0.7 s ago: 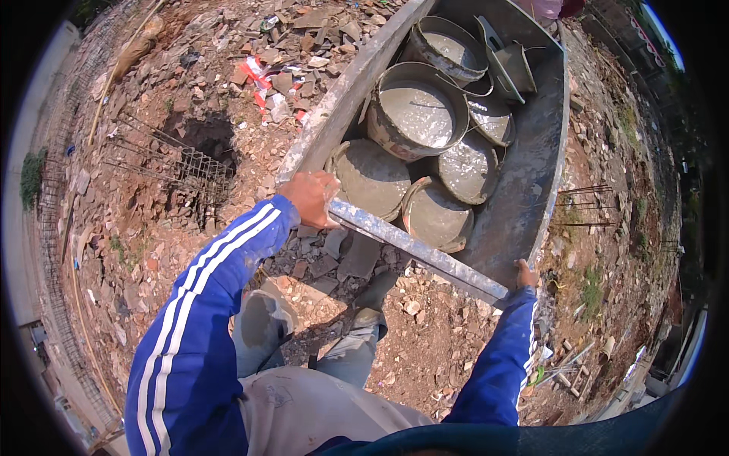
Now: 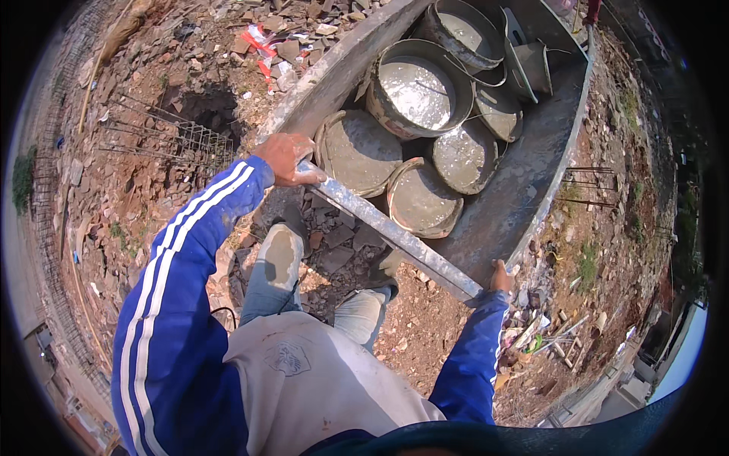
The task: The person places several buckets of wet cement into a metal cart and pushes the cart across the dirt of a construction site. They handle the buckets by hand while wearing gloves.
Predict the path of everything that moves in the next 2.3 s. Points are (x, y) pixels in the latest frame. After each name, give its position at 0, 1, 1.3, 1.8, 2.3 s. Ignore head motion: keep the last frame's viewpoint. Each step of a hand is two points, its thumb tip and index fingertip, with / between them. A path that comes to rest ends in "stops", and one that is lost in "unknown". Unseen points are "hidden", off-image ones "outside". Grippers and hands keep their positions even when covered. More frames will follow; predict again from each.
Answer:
metal cart loaded with cement buckets: (439, 135) (454, 128) (413, 141) (341, 161) (347, 168)
left hand: (318, 180)/(308, 147) (333, 117)/(314, 109) (300, 104)/(285, 98) (219, 125)/(208, 123) (223, 163)/(210, 162)
right hand: (496, 261)/(497, 269) (527, 245)/(528, 252) (508, 259)/(517, 269) (406, 306)/(403, 316) (388, 311)/(392, 325)

